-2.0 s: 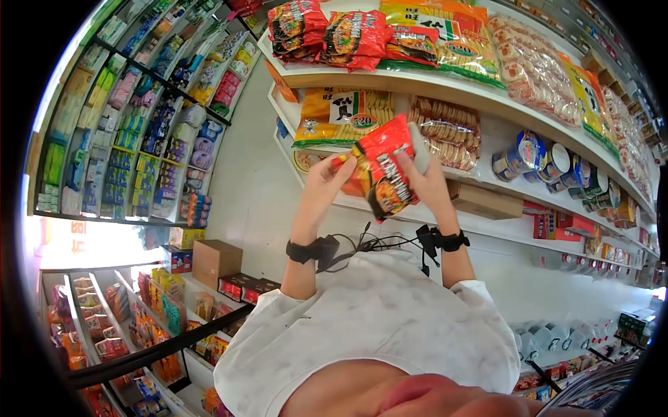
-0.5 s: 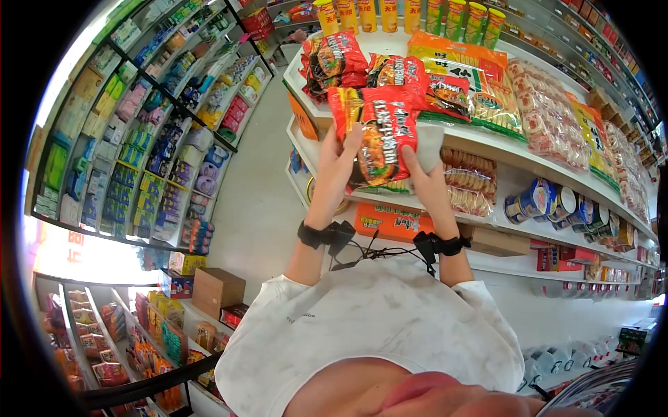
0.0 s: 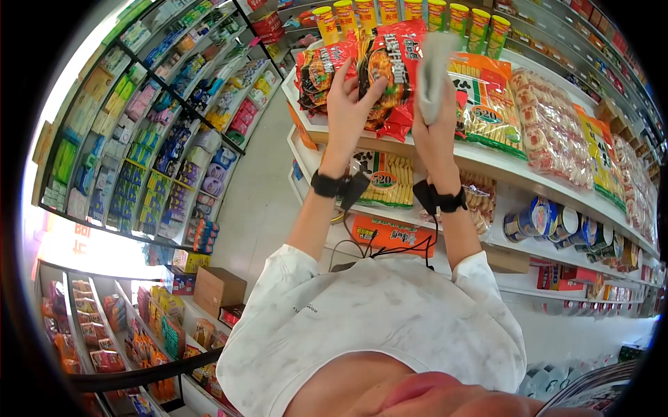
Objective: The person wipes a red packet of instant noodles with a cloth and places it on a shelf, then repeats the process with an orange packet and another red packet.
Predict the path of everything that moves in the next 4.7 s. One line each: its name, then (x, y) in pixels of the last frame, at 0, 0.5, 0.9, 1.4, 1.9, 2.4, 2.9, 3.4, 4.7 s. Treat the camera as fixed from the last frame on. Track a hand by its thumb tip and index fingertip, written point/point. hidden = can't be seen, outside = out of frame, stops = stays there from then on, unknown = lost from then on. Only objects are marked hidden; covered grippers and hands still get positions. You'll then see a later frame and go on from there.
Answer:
red instant noodle packet: (391, 75) (381, 92) (389, 81) (389, 81) (389, 81) (389, 81) (389, 81) (389, 81) hidden
grey cleaning cloth: (435, 73) (399, 83) (419, 80) (410, 108) (331, 172) (432, 160) (475, 153) (450, 135) (161, 262)
left hand: (385, 84)/(352, 61) (376, 93)/(353, 75) (311, 162)/(311, 154) (229, 299)/(231, 292) unknown
right hand: (416, 101)/(425, 75) (409, 102)/(407, 72) (416, 100)/(434, 84) (385, 126)/(396, 107) (322, 173)/(345, 145) (441, 177)/(456, 157) (485, 172)/(492, 160) (456, 162)/(465, 139) (159, 263)/(166, 247)

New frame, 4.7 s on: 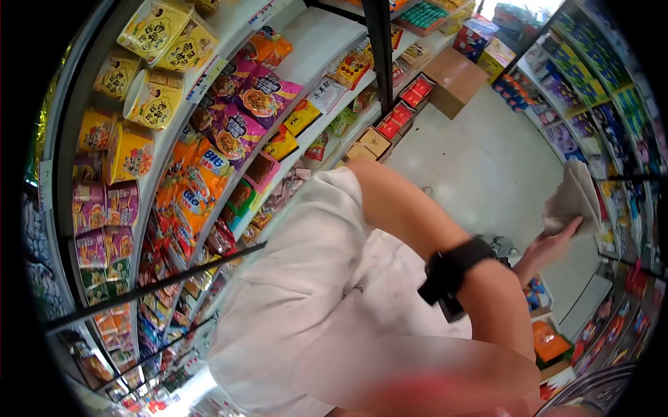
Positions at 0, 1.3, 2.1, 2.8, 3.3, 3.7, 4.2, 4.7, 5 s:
grey cleaning cloth: (574, 198) (307, 34) (293, 26) (352, 24) (355, 47) (394, 30) (490, 59) (507, 75) (494, 73)
orange BIG noodle packet: (271, 49) (271, 49) (277, 44) (317, 42) (319, 73) (332, 60) (436, 55) (479, 71) (464, 84)
right hand: (578, 221)/(579, 216) (300, 14)/(302, 17) (281, 27)/(279, 26) (344, 35)/(339, 39) (343, 66)/(342, 59) (390, 47)/(388, 41) (484, 68)/(479, 61) (514, 89)/(508, 67) (503, 88)/(494, 65)

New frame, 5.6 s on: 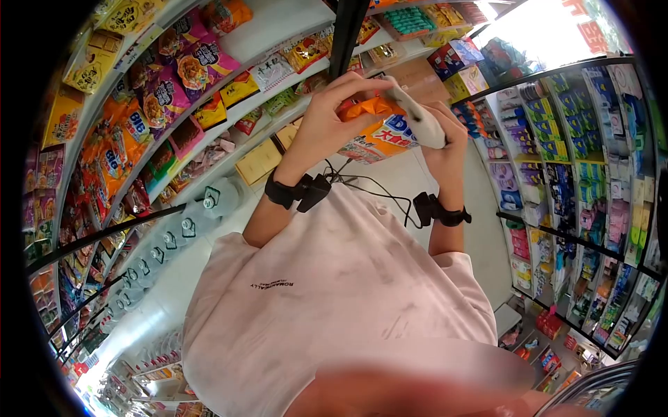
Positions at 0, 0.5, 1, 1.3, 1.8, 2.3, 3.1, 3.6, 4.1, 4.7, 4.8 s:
grey cleaning cloth: (421, 119) (435, 97) (410, 111) (419, 115) (426, 121) (434, 105) (414, 120) (419, 104) (430, 100) (397, 105) (399, 105)
orange BIG noodle packet: (378, 131) (381, 130) (379, 128) (385, 132) (395, 134) (397, 124) (384, 133) (365, 101) (375, 103) (354, 89) (356, 90)
left hand: (371, 118)/(387, 88) (385, 109)/(389, 85) (376, 91)/(377, 90) (389, 102)/(390, 79) (391, 110)/(394, 84) (398, 111)/(391, 105) (397, 123)/(393, 113) (348, 67)/(351, 67) (348, 63)/(355, 62) (329, 56)/(332, 50) (340, 60)/(339, 52)
right hand: (415, 128)/(412, 106) (418, 102)/(413, 97) (404, 122)/(409, 105) (403, 124)/(409, 111) (418, 129)/(424, 115) (426, 121)/(434, 95) (411, 113)/(415, 108) (414, 108)/(417, 96) (428, 90)/(421, 82) (391, 102)/(395, 94) (397, 99)/(398, 97)

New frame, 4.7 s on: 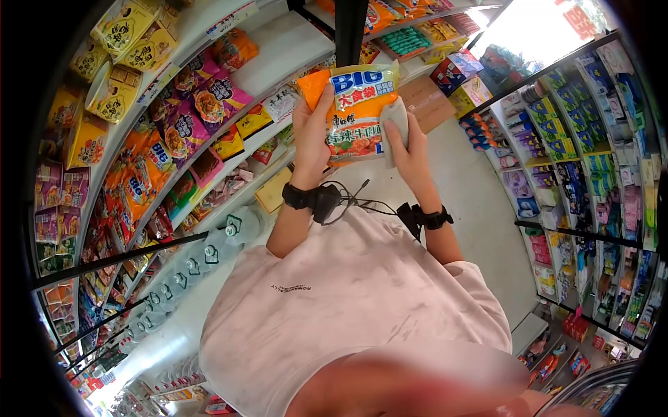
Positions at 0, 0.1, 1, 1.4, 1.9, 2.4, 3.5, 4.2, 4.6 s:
grey cleaning cloth: (395, 125) (397, 124) (427, 117) (423, 129) (376, 136) (321, 141) (463, 181) (467, 209) (382, 194)
orange BIG noodle packet: (355, 115) (357, 115) (352, 83) (369, 93) (327, 94) (257, 110) (409, 129) (432, 171) (398, 156)
left hand: (329, 87)/(331, 81) (339, 90)/(338, 82) (347, 87)/(329, 74) (359, 94)/(343, 77) (315, 99)/(305, 84) (252, 126)/(243, 114) (385, 130)/(393, 114) (430, 158)/(440, 147) (360, 162)/(387, 134)
right hand: (388, 123)/(392, 115) (394, 119)/(396, 117) (438, 114)/(422, 107) (417, 117)/(407, 114) (359, 137)/(353, 127) (301, 151)/(302, 145) (435, 170)/(438, 152) (456, 218)/(467, 192) (368, 215)/(381, 176)

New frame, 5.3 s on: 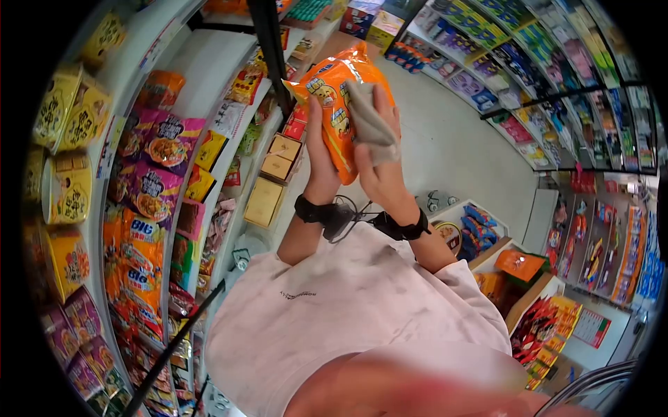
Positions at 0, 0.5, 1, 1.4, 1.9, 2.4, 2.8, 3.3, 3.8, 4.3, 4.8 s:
grey cleaning cloth: (372, 122) (502, 197) (530, 238) (533, 277) (513, 290) (480, 339) (475, 382) outside outside outside (460, 415)
orange BIG noodle packet: (340, 107) (446, 158) (494, 216) (496, 257) (459, 274) (451, 322) (465, 373) (474, 411) outside (467, 411) (475, 405)
left hand: (308, 102)/(342, 85) (443, 164)/(437, 124) (508, 226)/(502, 207) (506, 268)/(507, 250) (467, 282)/(470, 265) (452, 335)/(466, 319) (456, 378)/(471, 367) outside/(479, 411) outside (448, 415)/outside (487, 382)/(491, 379)
right hand: (355, 140)/(370, 97) (502, 189)/(483, 179) (531, 242)/(519, 228) (535, 270)/(532, 259) (511, 288)/(514, 277) (475, 335)/(485, 332) (466, 380)/(486, 379) outside outside outside (461, 413)/(466, 415)

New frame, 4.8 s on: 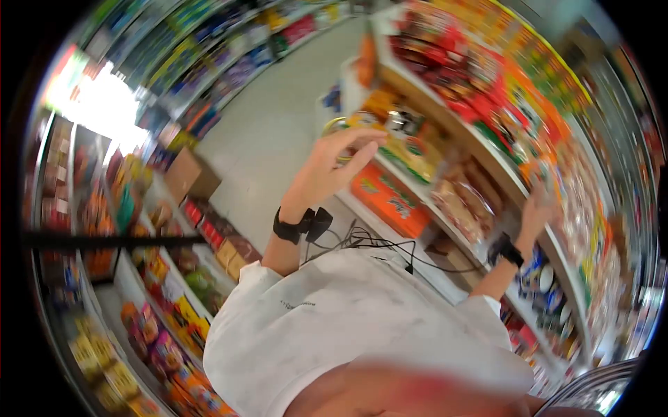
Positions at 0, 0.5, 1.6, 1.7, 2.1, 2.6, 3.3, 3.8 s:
grey cleaning cloth: (547, 193) (264, 105) (122, 283) (123, 288) (127, 299) (105, 283) (109, 229) (110, 217)
orange spicy beef noodle packet: (129, 314) (129, 314) (129, 314) (129, 314) (129, 314) (111, 303) (110, 286) (104, 257)
left hand: (375, 150)/(384, 138) (139, 244)/(140, 239) (129, 291)/(129, 290) (128, 290)/(129, 288) (131, 297)/(131, 293) (126, 305)/(129, 296) (116, 289)/(116, 290) (109, 265)/(109, 263)
right hand: (543, 190)/(553, 183) (264, 87)/(271, 84) (111, 282)/(117, 287) (114, 292)/(121, 294) (129, 312)/(128, 305) (108, 292)/(108, 292) (112, 240)/(110, 237) (111, 232)/(109, 226)

